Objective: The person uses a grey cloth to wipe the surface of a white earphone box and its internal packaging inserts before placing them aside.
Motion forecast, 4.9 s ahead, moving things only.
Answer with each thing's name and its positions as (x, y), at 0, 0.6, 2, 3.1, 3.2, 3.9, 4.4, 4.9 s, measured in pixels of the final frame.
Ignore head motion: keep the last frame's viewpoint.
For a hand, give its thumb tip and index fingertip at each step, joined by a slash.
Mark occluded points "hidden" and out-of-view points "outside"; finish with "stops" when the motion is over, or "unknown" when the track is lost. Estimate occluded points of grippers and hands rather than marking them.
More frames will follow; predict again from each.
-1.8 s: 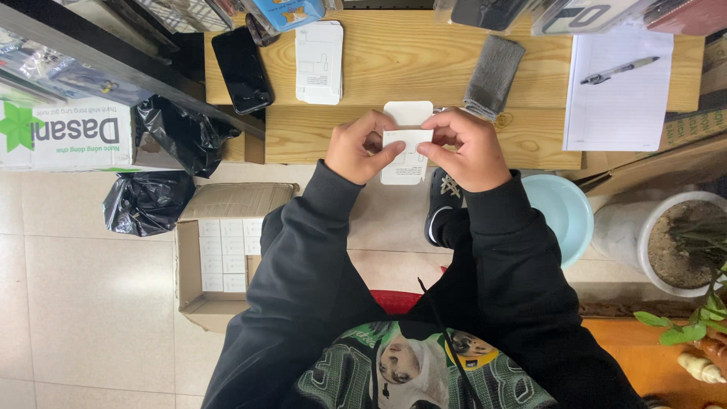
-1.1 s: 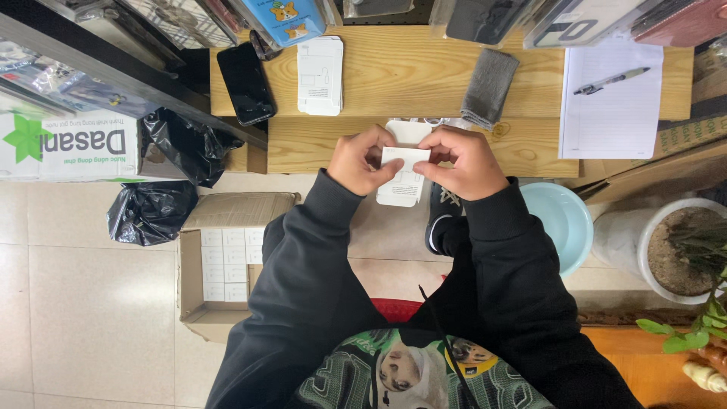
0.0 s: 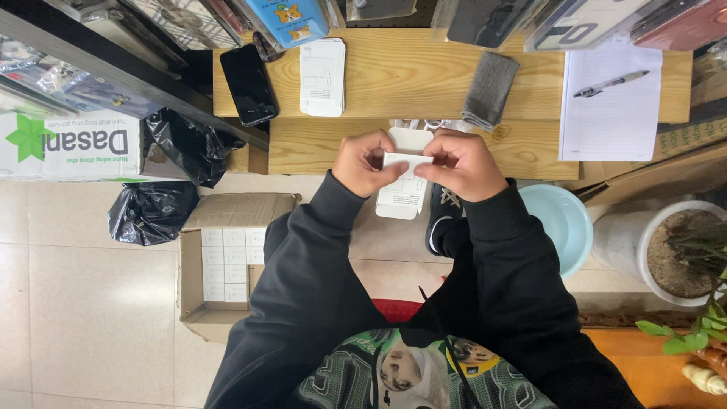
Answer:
small white cardboard box: (404, 175) (406, 158) (405, 163) (409, 145) (412, 139) (400, 146) stops
left hand: (407, 163)/(392, 159) (403, 152)/(394, 135) (400, 150)/(394, 142) (415, 147)/(405, 113) (426, 159)/(407, 114) (422, 171)/(407, 141) (414, 163)/(406, 132) (414, 162)/(407, 127)
right hand: (414, 169)/(425, 163) (418, 149)/(440, 109) (413, 155)/(420, 137) (415, 140)/(428, 128) (418, 136)/(431, 124) (407, 167)/(411, 151) (413, 160)/(407, 148) (410, 157)/(406, 146)

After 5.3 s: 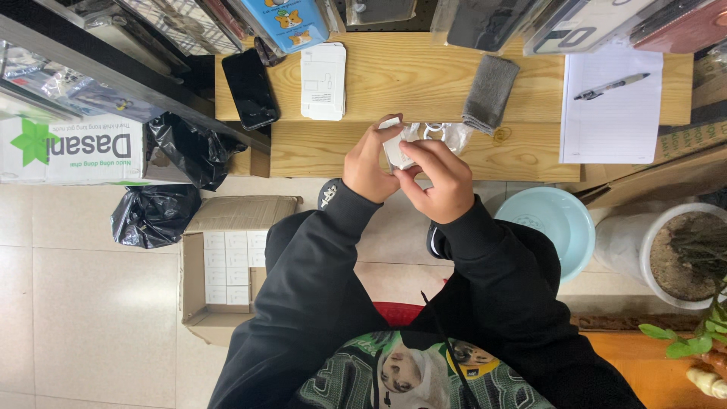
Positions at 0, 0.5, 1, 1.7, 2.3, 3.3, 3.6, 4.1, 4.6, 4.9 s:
small white cardboard box: (395, 145) (390, 144) (408, 148) (404, 176) (405, 187) (404, 186) (403, 179) stops
left hand: (419, 161)/(403, 126) (408, 146)/(397, 129) (411, 153)/(386, 110) (400, 152)/(400, 142) (395, 157)/(396, 152) (404, 151)/(401, 147) (404, 150)/(398, 142) (405, 149)/(399, 142) (407, 150)/(400, 141) (381, 128)/(376, 131)
right hand: (401, 164)/(402, 143) (395, 164)/(393, 148) (427, 142)/(431, 124) (414, 151)/(413, 143) (412, 158)/(408, 146) (414, 157)/(409, 151) (410, 149)/(407, 140) stops

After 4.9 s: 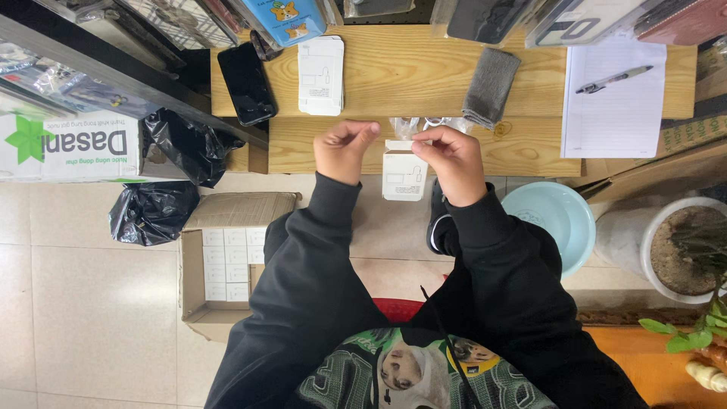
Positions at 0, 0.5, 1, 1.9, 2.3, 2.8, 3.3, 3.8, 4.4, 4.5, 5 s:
small white cardboard box: (404, 173) (425, 163) (412, 172) (404, 166) (411, 142) (407, 139) (407, 137) (407, 160) (407, 175) stops
left hand: (380, 123)/(376, 126) (394, 134)/(397, 121) (418, 160)/(412, 135) (402, 139)/(401, 130) (408, 143)/(399, 128) (404, 144)/(393, 128) (400, 140)/(390, 122) (394, 151)/(387, 135) (395, 152)/(395, 134) (394, 150)/(395, 131) (402, 154)/(408, 147)
right hand: (407, 143)/(410, 135) (436, 131)/(438, 121) (420, 142)/(423, 134) (418, 136)/(414, 125) (422, 131)/(421, 123) (424, 130)/(423, 123) (427, 131)/(430, 113) (425, 143)/(430, 133) (428, 149)/(427, 138) stops

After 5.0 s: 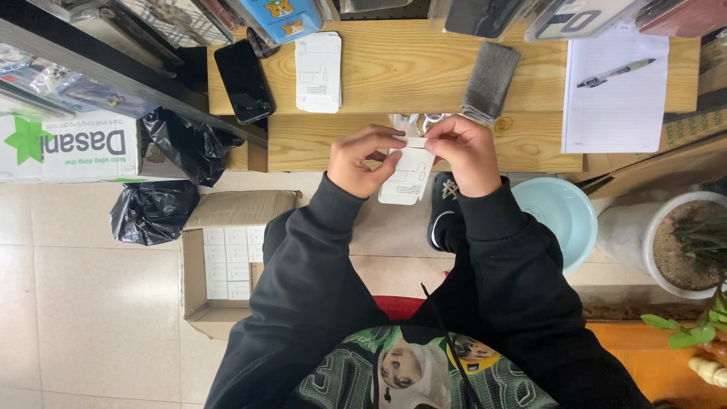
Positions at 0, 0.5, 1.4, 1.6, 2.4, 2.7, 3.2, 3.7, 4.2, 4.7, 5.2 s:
small white cardboard box: (408, 172) (402, 174) (401, 169) (403, 165) (405, 155) (404, 156) (405, 158) (407, 152) (382, 115) (417, 129) (412, 133)
left hand: (399, 150)/(405, 143) (392, 147)/(395, 139) (390, 145)/(388, 137) (397, 143)/(394, 130) (405, 146)/(395, 118) (403, 143)/(394, 127) (403, 146)/(393, 128) (394, 135)/(388, 118) (363, 132)/(358, 99) (416, 151)/(404, 127) (415, 153)/(389, 105)
right hand: (425, 141)/(428, 134) (418, 147)/(418, 137) (413, 154)/(416, 138) (413, 149)/(417, 131) (415, 141)/(423, 112) (417, 139)/(421, 122) (419, 140)/(422, 125) (420, 132)/(421, 109) (410, 146)/(431, 93) (440, 124)/(475, 91) (422, 132)/(437, 107)

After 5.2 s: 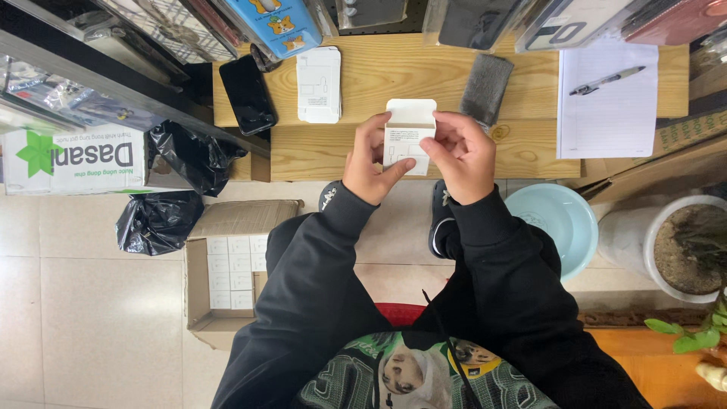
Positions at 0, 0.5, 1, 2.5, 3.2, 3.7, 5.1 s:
small white cardboard box: (409, 141) (401, 160) (401, 168) (398, 162) (412, 164) (409, 180) (400, 170)
left hand: (412, 160)/(386, 114) (401, 158)/(388, 148) (401, 164)/(388, 160) (395, 153)/(382, 146) (413, 173)/(395, 139) (400, 155)/(398, 148) (393, 151)/(393, 141)
right hand: (418, 140)/(432, 115) (411, 151)/(414, 142) (413, 159)/(415, 150) (414, 155)/(415, 142) (412, 147)/(418, 134) (409, 154)/(412, 146) (409, 146)/(410, 141)

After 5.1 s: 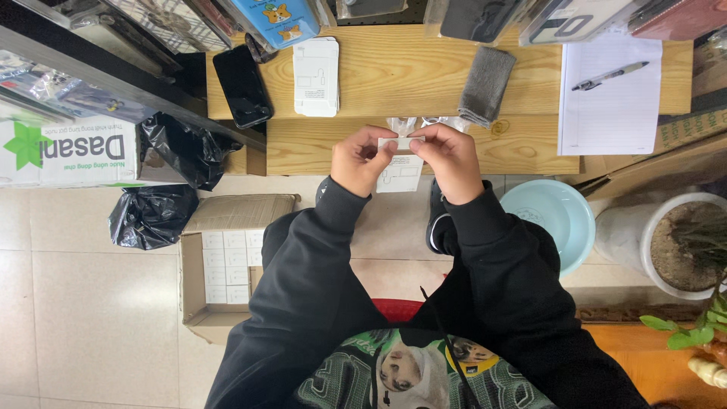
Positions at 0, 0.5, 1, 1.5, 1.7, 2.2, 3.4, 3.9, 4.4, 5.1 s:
small white cardboard box: (400, 166) (401, 166) (398, 167) (399, 171) (400, 169) (407, 162) (386, 130) (359, 116) (358, 115) (365, 119)
left hand: (393, 147)/(394, 137) (393, 147)/(393, 140) (391, 136)/(393, 134) (394, 142)/(392, 141) (397, 146)/(392, 142) (405, 147)/(398, 131) (385, 131)/(366, 111) (357, 116)/(337, 98) (356, 113)/(339, 94) (361, 116)/(350, 95)
right hand: (409, 142)/(411, 136) (409, 145)/(408, 136) (412, 141)/(409, 133) (412, 144)/(410, 142) (411, 145)/(411, 141) (422, 135)/(421, 131) (439, 116)/(441, 109) (427, 138)/(423, 129) (427, 138)/(432, 137) (437, 127)/(443, 116)

